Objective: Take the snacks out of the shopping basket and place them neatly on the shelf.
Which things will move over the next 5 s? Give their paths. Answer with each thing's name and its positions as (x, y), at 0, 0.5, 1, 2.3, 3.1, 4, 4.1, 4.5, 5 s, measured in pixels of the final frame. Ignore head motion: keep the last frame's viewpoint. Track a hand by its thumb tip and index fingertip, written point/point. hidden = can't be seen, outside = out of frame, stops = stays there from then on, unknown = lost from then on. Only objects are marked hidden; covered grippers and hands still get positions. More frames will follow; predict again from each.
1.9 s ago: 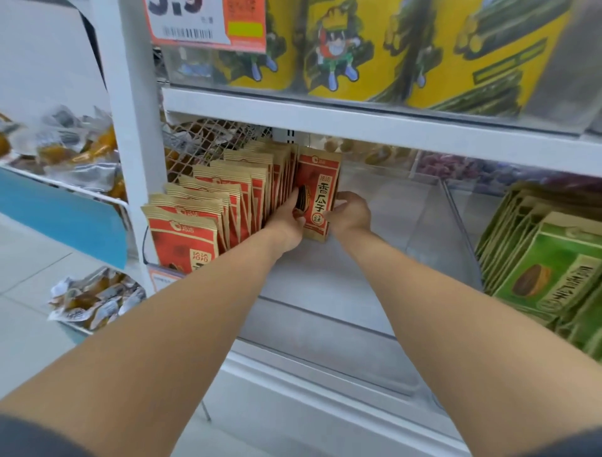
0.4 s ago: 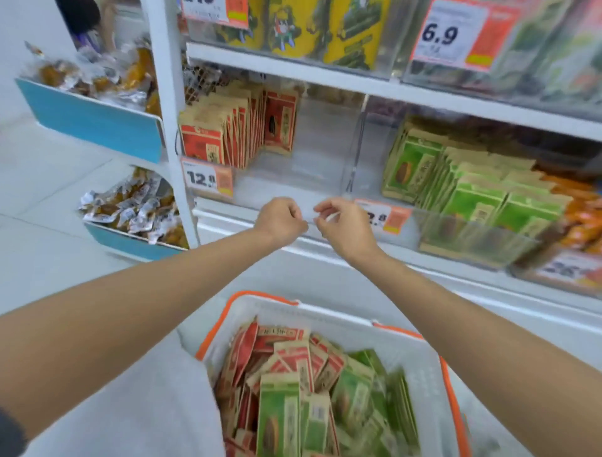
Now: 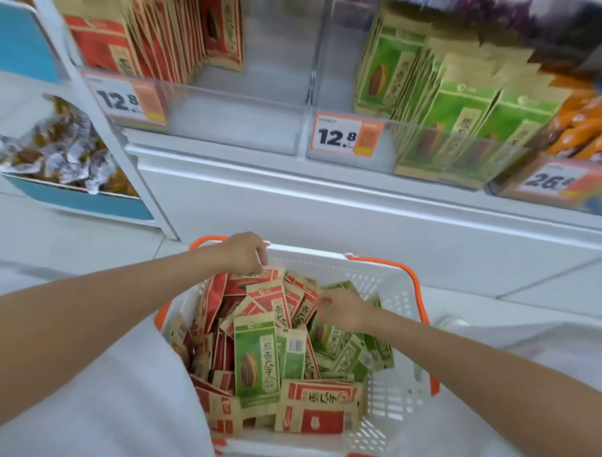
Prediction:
green sunflower seed packet: (293, 353) (291, 333) (315, 234) (325, 190) (381, 77) (388, 79) stops
left hand: (258, 269)/(264, 268) (273, 285)/(279, 282) (307, 277)/(301, 231) (315, 183)/(319, 178) (371, 75)/(363, 64) (384, 97)/(350, 70) (379, 89)/(369, 77) (344, 234)/(334, 236) (290, 280)/(276, 287)
right hand: (318, 317)/(315, 311) (302, 308)/(304, 319) (339, 218)/(336, 220) (355, 175)/(360, 161) (429, 166)/(435, 133) (436, 170)/(438, 132) (434, 175)/(432, 139) (355, 248)/(344, 233) (344, 322)/(341, 302)

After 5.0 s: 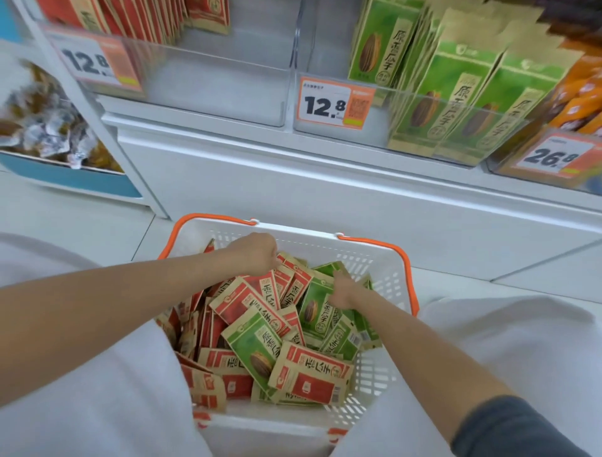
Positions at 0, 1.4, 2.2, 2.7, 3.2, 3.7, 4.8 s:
green sunflower seed packet: (318, 306) (341, 148) (395, 24) (385, 52) (381, 61) (384, 83) (384, 83)
left hand: (278, 259)/(263, 266) (319, 141)/(330, 127) (374, 23)/(372, 12) (368, 61)/(363, 40) (362, 70)/(347, 47) (315, 194)/(315, 191) (245, 249)/(253, 252)
right hand: (333, 303)/(332, 283) (433, 149)/(435, 106) (421, 150)/(433, 102) (419, 151)/(433, 96) (417, 152)/(432, 99) (348, 187)/(332, 173) (253, 316)/(251, 315)

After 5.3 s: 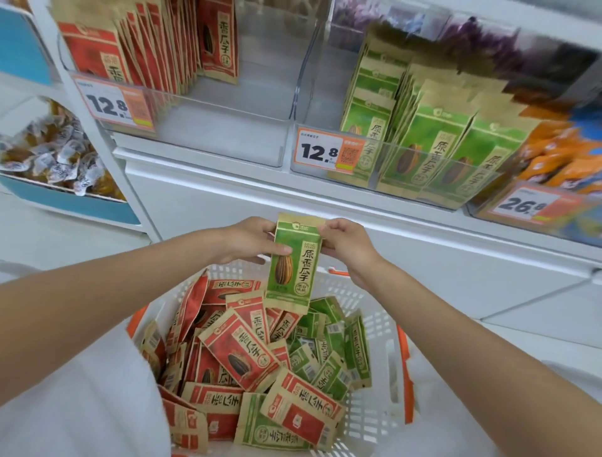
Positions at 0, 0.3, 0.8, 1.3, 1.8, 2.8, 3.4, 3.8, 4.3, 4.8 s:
green sunflower seed packet: (293, 262) (340, 181) (376, 81) (369, 126) (365, 104) (374, 113) (373, 113) (370, 125) stops
green sunflower seed packet: (357, 351) (357, 351) (357, 351) (357, 351) (357, 351) (357, 351) (357, 351) (357, 351) (357, 351) (342, 352)
left hand: (292, 254)/(294, 245) (325, 165)/(326, 157) (364, 59)/(360, 53) (355, 154)/(347, 135) (362, 131)/(349, 100) (362, 147)/(356, 106) (351, 153)/(342, 133) (343, 121)/(342, 111) (282, 266)/(283, 264) (266, 295)/(271, 297)
right hand: (319, 229)/(320, 234) (390, 199)/(390, 174) (404, 206)/(411, 166) (399, 218)/(401, 180) (396, 223)/(397, 186) (392, 227)/(394, 183) (403, 209)/(427, 156) (407, 207)/(420, 157) (341, 289)/(333, 269) (341, 348)/(341, 338)

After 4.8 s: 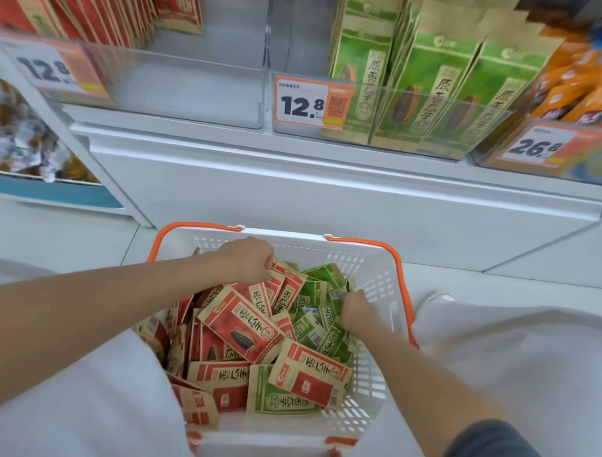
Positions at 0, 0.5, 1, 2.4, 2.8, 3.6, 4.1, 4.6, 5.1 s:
green sunflower seed packet: (346, 316) (324, 267) (325, 175) (360, 60) (364, 63) stops
green sunflower seed packet: (334, 344) (334, 344) (334, 344) (334, 344) (334, 344) (334, 344) (334, 344) (335, 343) (330, 263)
left hand: (262, 269)/(267, 270) (316, 221)/(320, 250) (308, 161)/(318, 158) (346, 95)/(327, 62) (367, 105)/(347, 102) (332, 62)/(336, 45) (256, 256)/(255, 256) (254, 273)/(258, 275) (311, 290)/(313, 234)
right hand: (344, 313)/(344, 303) (326, 256)/(340, 217) (391, 162)/(393, 119) (390, 159)/(405, 103) (382, 165)/(393, 111) (376, 172)/(376, 131) (334, 276)/(325, 266) (342, 332)/(341, 334) (349, 244)/(352, 250)

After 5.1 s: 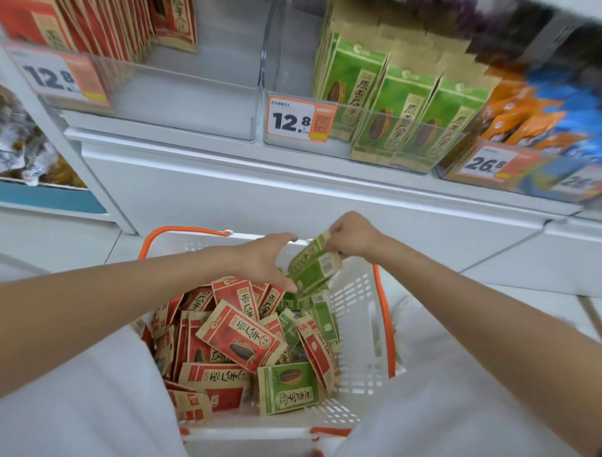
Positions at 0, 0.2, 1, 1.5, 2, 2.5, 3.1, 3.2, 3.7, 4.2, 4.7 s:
green sunflower seed packet: (314, 264) (305, 234) (315, 195) (324, 152) (356, 46) (343, 94) (349, 93) stops
red sunflower seed packet: (241, 337) (241, 337) (241, 337) (241, 337) (241, 337) (241, 337) (241, 337) (241, 337) (241, 337) (235, 333) (225, 180)
left hand: (296, 289)/(298, 239) (302, 263)/(304, 226) (288, 198)/(291, 180) (309, 147)/(311, 127) (344, 38)/(353, 8) (336, 102)/(321, 80) (317, 136)/(313, 126) (289, 198)/(287, 189) (220, 275)/(221, 275) (218, 268)/(217, 260) (174, 140)/(175, 129)
right hand: (331, 248)/(334, 252) (328, 208)/(324, 209) (346, 198)/(354, 174) (334, 163)/(336, 153) (377, 146)/(387, 131) (367, 157)/(368, 143) (330, 190)/(329, 182) (317, 210)/(317, 204) (275, 331)/(272, 323) (250, 341)/(251, 329) (260, 196)/(262, 190)

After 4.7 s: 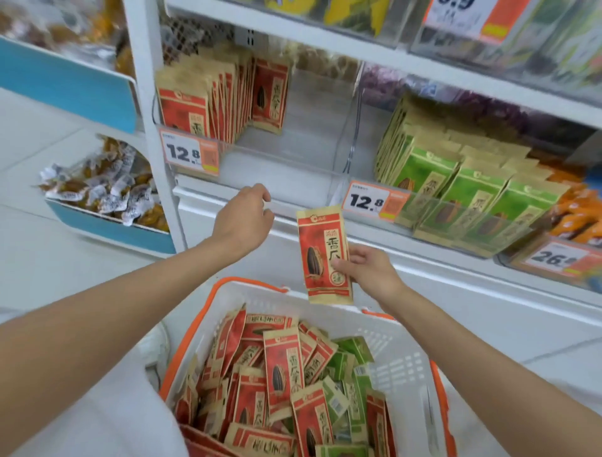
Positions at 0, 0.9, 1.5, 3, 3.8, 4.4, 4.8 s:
red sunflower seed packet: (325, 255) (277, 107) (266, 100) stops
red sunflower seed packet: (283, 367) (283, 367) (283, 367) (283, 367) (317, 335) (391, 184) (360, 167)
left hand: (266, 208)/(267, 199) (249, 141)/(241, 153) (248, 140)/(245, 154) (299, 303)/(288, 306) (314, 329)/(309, 315) (375, 172)/(384, 163) (349, 140)/(357, 142)
right hand: (332, 264)/(333, 258) (279, 120)/(283, 117) (275, 115)/(283, 112) (334, 378)/(332, 370) (331, 307)/(327, 311) (451, 204)/(441, 207) (377, 183)/(378, 172)

